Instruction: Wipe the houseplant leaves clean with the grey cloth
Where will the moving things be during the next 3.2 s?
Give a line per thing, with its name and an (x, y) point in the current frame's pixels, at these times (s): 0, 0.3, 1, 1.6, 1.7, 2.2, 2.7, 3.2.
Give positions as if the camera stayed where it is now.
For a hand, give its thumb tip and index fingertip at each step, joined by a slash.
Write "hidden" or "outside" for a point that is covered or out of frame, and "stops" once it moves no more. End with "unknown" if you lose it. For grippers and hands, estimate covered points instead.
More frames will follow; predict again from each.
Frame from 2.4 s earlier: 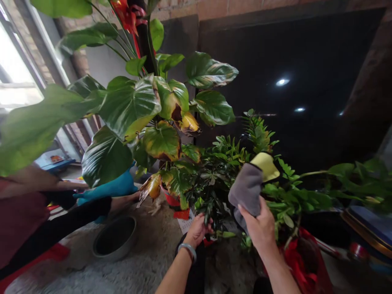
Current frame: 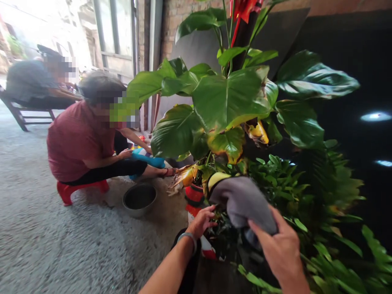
grey and yellow cloth: (243, 204) (225, 231) (244, 242) (256, 232) (289, 213) (319, 240) (291, 270) outside
left hand: (213, 216)/(216, 209) (217, 215)/(218, 214) (218, 214)/(219, 215) (221, 217)/(221, 218) (222, 219)/(221, 217) (230, 226)/(232, 221) (225, 222)/(224, 217) (231, 274)/(231, 261)
right hand: (251, 219)/(254, 205) (233, 240)/(230, 224) (261, 251)/(266, 239) (270, 246)/(273, 232) (288, 235)/(296, 227) (315, 259)/(329, 261) unknown

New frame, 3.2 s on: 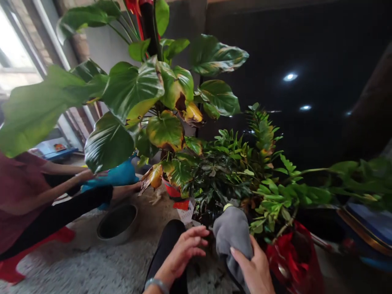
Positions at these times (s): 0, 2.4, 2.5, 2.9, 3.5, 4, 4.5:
grey and yellow cloth: (233, 237) hidden (240, 210) (236, 205) (238, 189) (238, 194) (240, 202)
right hand: (233, 244)/(235, 233) (254, 209)/(248, 209) (255, 209)/(250, 208) (259, 215)/(255, 214) (261, 220)/(260, 218) stops

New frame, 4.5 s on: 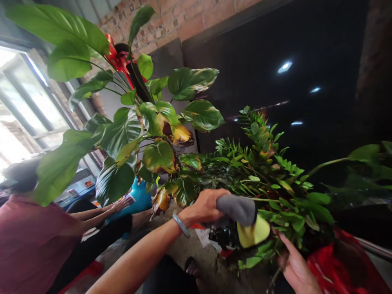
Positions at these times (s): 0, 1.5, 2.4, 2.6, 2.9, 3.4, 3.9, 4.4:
grey and yellow cloth: (241, 216) (193, 211) (228, 239) (226, 188) (239, 233) (236, 217) (256, 235) (262, 231)
left hand: (224, 212)/(232, 202) (183, 211)/(187, 201) (217, 242)/(226, 227) (213, 197)/(214, 180) (231, 236)/(238, 224) (227, 225)/(236, 211) (234, 241)/(247, 221) (249, 228)/(251, 216)

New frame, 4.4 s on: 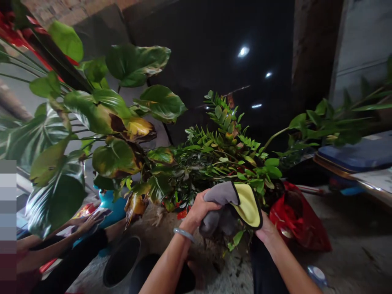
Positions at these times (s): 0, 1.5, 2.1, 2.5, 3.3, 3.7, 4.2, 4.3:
grey and yellow cloth: (231, 206) (233, 211) (231, 211) (230, 211) (193, 183) (196, 190) (200, 217) (201, 224)
left hand: (220, 207)/(221, 196) (234, 214)/(224, 202) unknown
right hand: (247, 203)/(244, 203) (243, 207)/(246, 209) (244, 207)/(246, 212) (244, 208)/(245, 210) (246, 209)/(244, 205) stops

